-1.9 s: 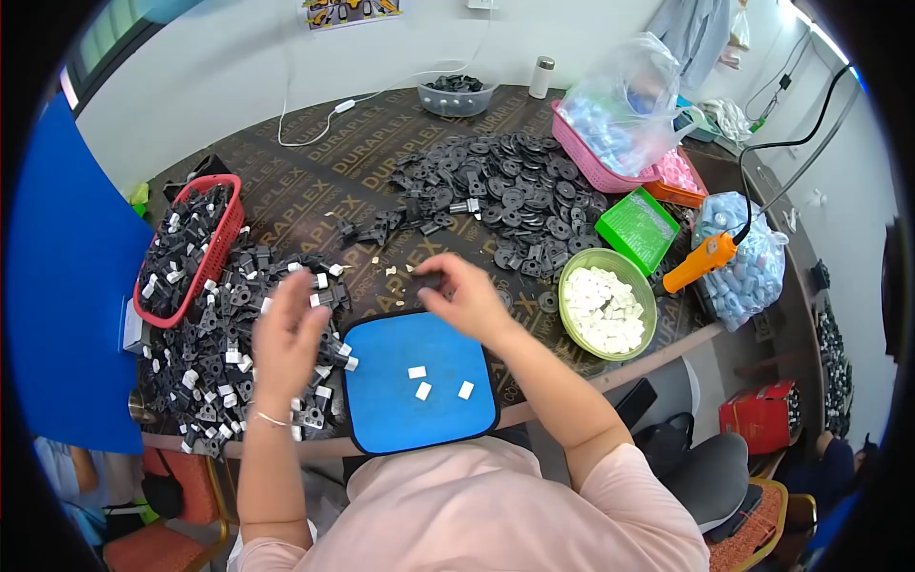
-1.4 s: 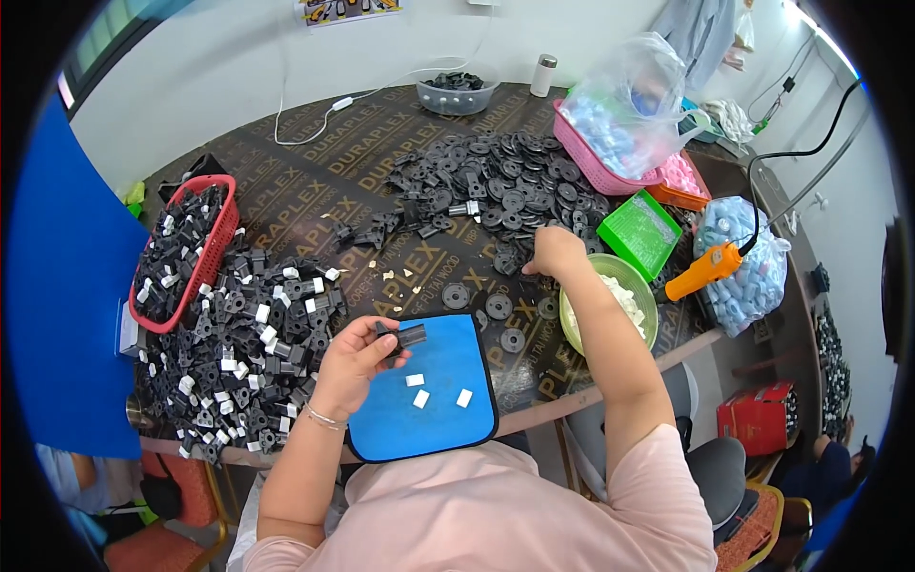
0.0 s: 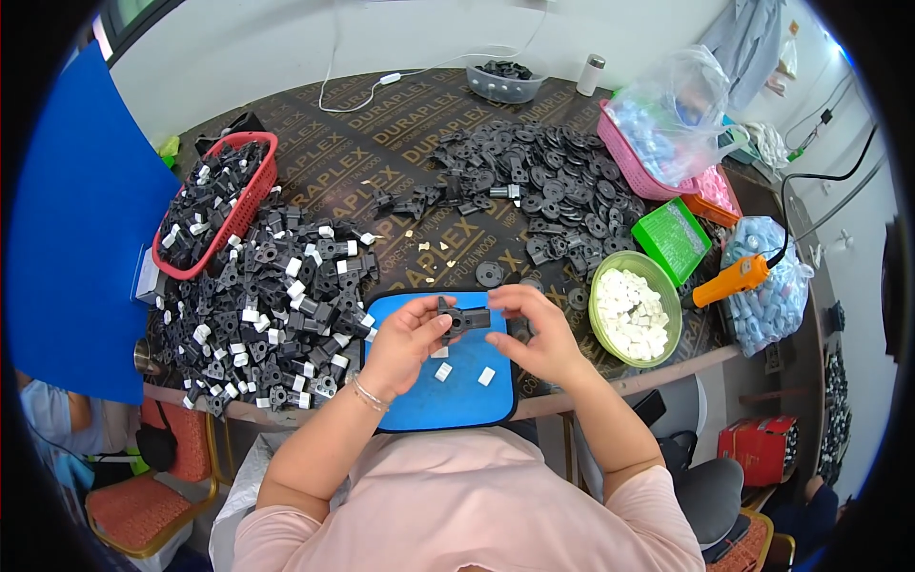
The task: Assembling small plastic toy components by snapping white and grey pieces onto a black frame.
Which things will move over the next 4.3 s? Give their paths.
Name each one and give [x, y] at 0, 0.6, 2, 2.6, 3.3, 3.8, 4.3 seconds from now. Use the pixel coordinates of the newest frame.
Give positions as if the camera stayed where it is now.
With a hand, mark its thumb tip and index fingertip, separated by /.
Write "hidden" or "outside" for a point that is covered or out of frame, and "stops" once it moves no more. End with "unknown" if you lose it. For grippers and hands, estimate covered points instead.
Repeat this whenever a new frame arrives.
black plastic frame piece: [462, 319] [465, 322] [466, 330] [441, 315] [409, 294] hidden hidden
small white plastic cap: [486, 376] [486, 376] [470, 338] [450, 321] [422, 296] hidden hidden
left hand: [446, 316]/[454, 301] [453, 330]/[457, 306] [455, 339]/[466, 322] [472, 351]/[482, 338] [400, 309]/[405, 290] [306, 282]/[279, 237] [395, 324]/[387, 291]
right hand: [497, 331]/[493, 307] [486, 328]/[483, 309] [470, 349]/[474, 331] [473, 349]/[479, 335] [531, 283]/[520, 265] [554, 235]/[555, 231] [462, 203]/[461, 198]

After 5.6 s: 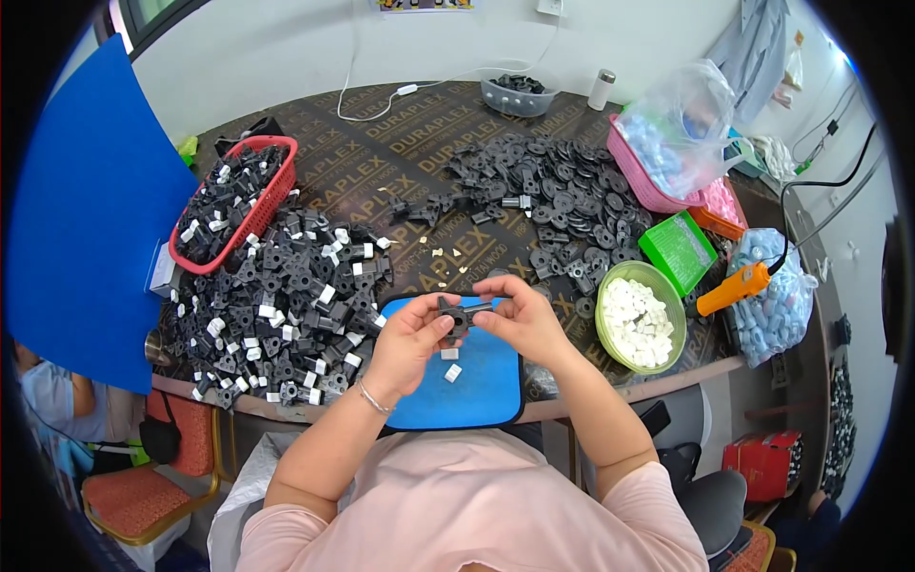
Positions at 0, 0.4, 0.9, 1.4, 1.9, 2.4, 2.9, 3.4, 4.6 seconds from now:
black plastic frame piece: hidden hidden hidden hidden hidden [458, 190] [431, 303] [446, 322] [459, 316]
small white plastic cap: [449, 353] [449, 353] [467, 336] hidden hidden hidden hidden hidden hidden
left hand: [449, 320]/[457, 300] [440, 324]/[447, 307] [434, 326]/[442, 308] [467, 341]/[477, 328] [481, 348]/[489, 331] [289, 259]/[273, 234] [429, 278]/[440, 271] [425, 297]/[435, 296] [452, 326]/[450, 301]
right hand: [474, 319]/[478, 299] [468, 327]/[469, 315] [471, 345]/[472, 331] [475, 346]/[475, 327] [479, 346]/[479, 327] [468, 207]/[462, 195] [453, 325]/[447, 315] [574, 255]/[563, 249] [476, 325]/[480, 299]

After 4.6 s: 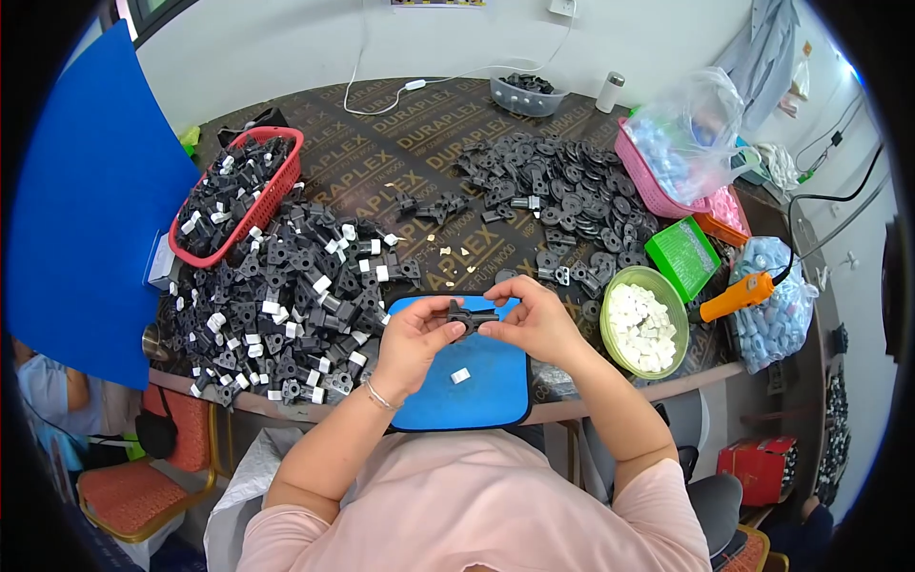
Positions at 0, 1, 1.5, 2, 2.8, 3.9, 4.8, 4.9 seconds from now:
black plastic frame piece: [469, 317] [438, 310] [466, 330] hidden hidden hidden hidden hidden
left hand: [461, 327]/[460, 302] [431, 316]/[429, 291] [459, 339]/[463, 318] [476, 351]/[487, 333] [482, 347]/[489, 330] [437, 308]/[440, 275] [458, 359]/[460, 333] [451, 351]/[458, 328]
right hand: [485, 326]/[490, 301] [462, 384]/[459, 365] [486, 350]/[483, 327] [485, 351]/[488, 334] [496, 341]/[491, 320] [477, 313]/[465, 281] [549, 294]/[540, 264] [528, 321]/[522, 284]

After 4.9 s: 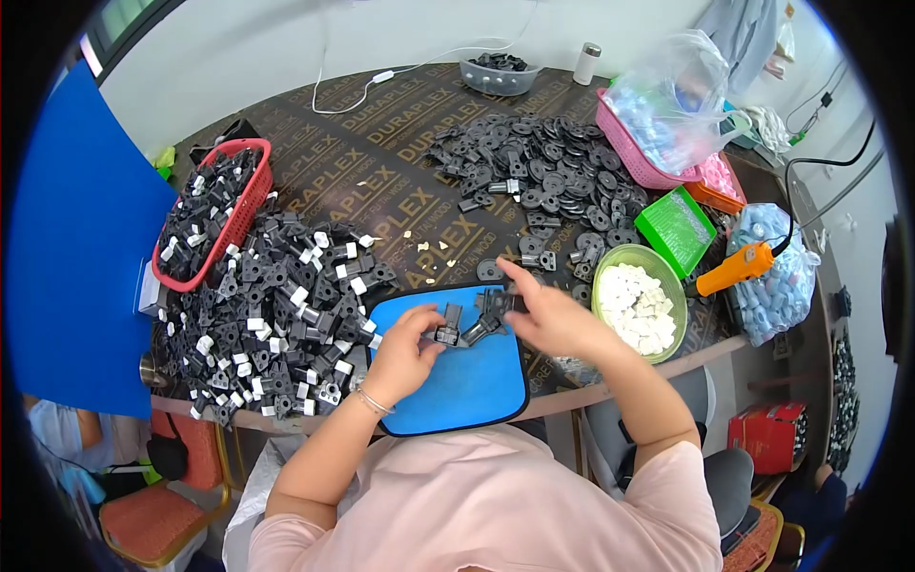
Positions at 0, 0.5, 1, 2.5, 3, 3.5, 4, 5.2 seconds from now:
black plastic frame piece: [448, 329] [442, 326] [447, 332] [429, 311] [427, 321] [435, 334] [429, 338] [433, 331]
left hand: [439, 349]/[443, 325] [436, 340]/[434, 311] [423, 331]/[436, 316] [427, 326]/[422, 300] [426, 336]/[420, 308] [433, 347]/[429, 321] [428, 354]/[425, 325] [430, 346]/[426, 320]
right hand: [515, 313]/[505, 274] [481, 343]/[480, 322] [467, 331]/[460, 315] [542, 286]/[532, 267] [545, 295]/[547, 269] [576, 247]/[577, 226] [588, 228]/[592, 207] [618, 291]/[623, 272]

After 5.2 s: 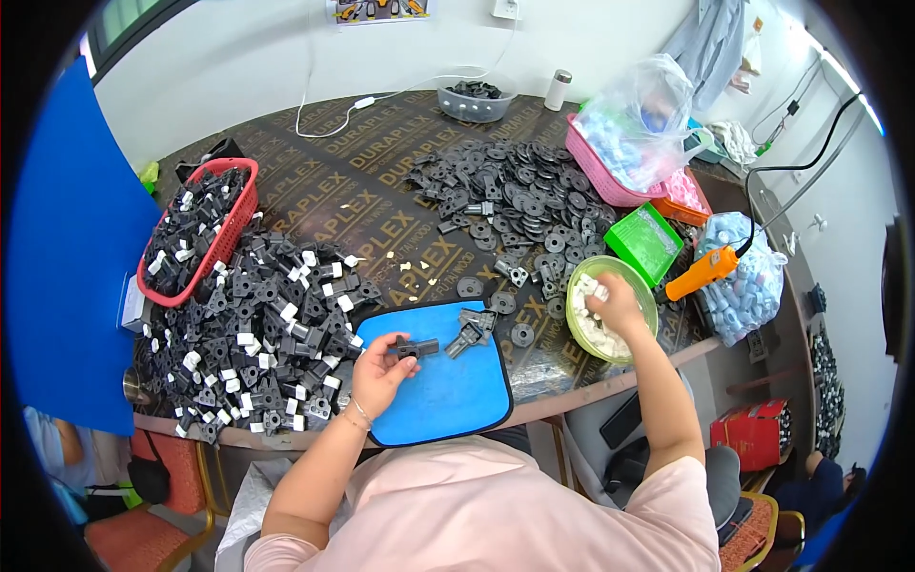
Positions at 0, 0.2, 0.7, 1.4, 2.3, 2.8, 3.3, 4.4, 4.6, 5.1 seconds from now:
black plastic frame piece: [415, 347] [405, 341] [366, 337] [374, 335] [387, 329] [411, 322] hidden hidden hidden hidden
black plastic frame piece: [479, 319] [479, 319] hidden hidden hidden hidden hidden [505, 303] [502, 301] [412, 317]
handful of white plastic caps: [595, 290] [569, 277] [418, 364] [431, 357] stops
left hand: [412, 362]/[408, 338] [405, 355]/[398, 331] [364, 350]/[354, 327] [372, 345]/[366, 322] [387, 339]/[382, 317] [402, 324]/[407, 306] [411, 332]/[422, 313] [380, 338]/[373, 306] [423, 350]/[421, 320] [417, 327]/[410, 307]
right hand: [589, 303]/[593, 286] [557, 287]/[563, 270] [437, 360]/[417, 341] [416, 348]/[410, 336] [420, 335]/[413, 321] [419, 334]/[416, 319] [420, 336]/[417, 317] [516, 310]/[510, 294] [506, 312]/[507, 287] [503, 306]/[507, 292]

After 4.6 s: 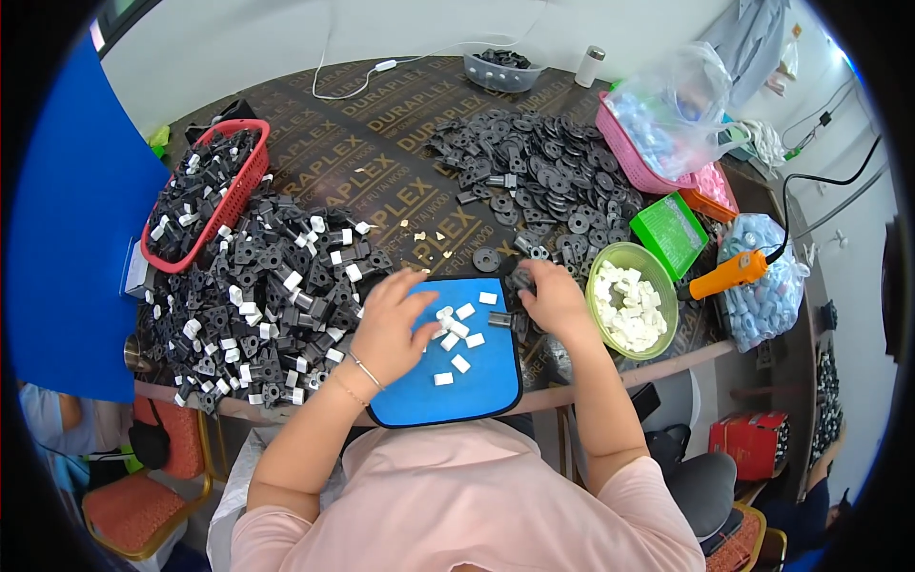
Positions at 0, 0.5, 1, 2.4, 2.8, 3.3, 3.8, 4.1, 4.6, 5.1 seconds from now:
black plastic frame piece: [520, 280] [422, 292] [429, 307] [432, 303] [421, 299] [412, 276] [418, 285] [430, 294] [413, 319] hidden
small white plastic cap: hidden hidden hidden hidden [442, 310] [427, 304] [427, 299] [429, 299] [421, 333] hidden
left hand: [434, 327]/[434, 295] [429, 302]/[423, 281] [410, 302]/[418, 292] [427, 311]/[428, 291] [409, 306]/[409, 284] [408, 288]/[414, 267] [411, 293]/[418, 274] [417, 302]/[427, 287] [399, 310]/[400, 295] [422, 315]/[431, 302]
right hand: [524, 292]/[526, 266] [521, 286]/[526, 271] [528, 253]/[525, 235] [452, 301]/[452, 287] [459, 320]/[449, 305] [436, 318]/[435, 304] [427, 311]/[435, 286] [432, 312]/[436, 283] [428, 339]/[429, 304] [430, 322]/[431, 293]

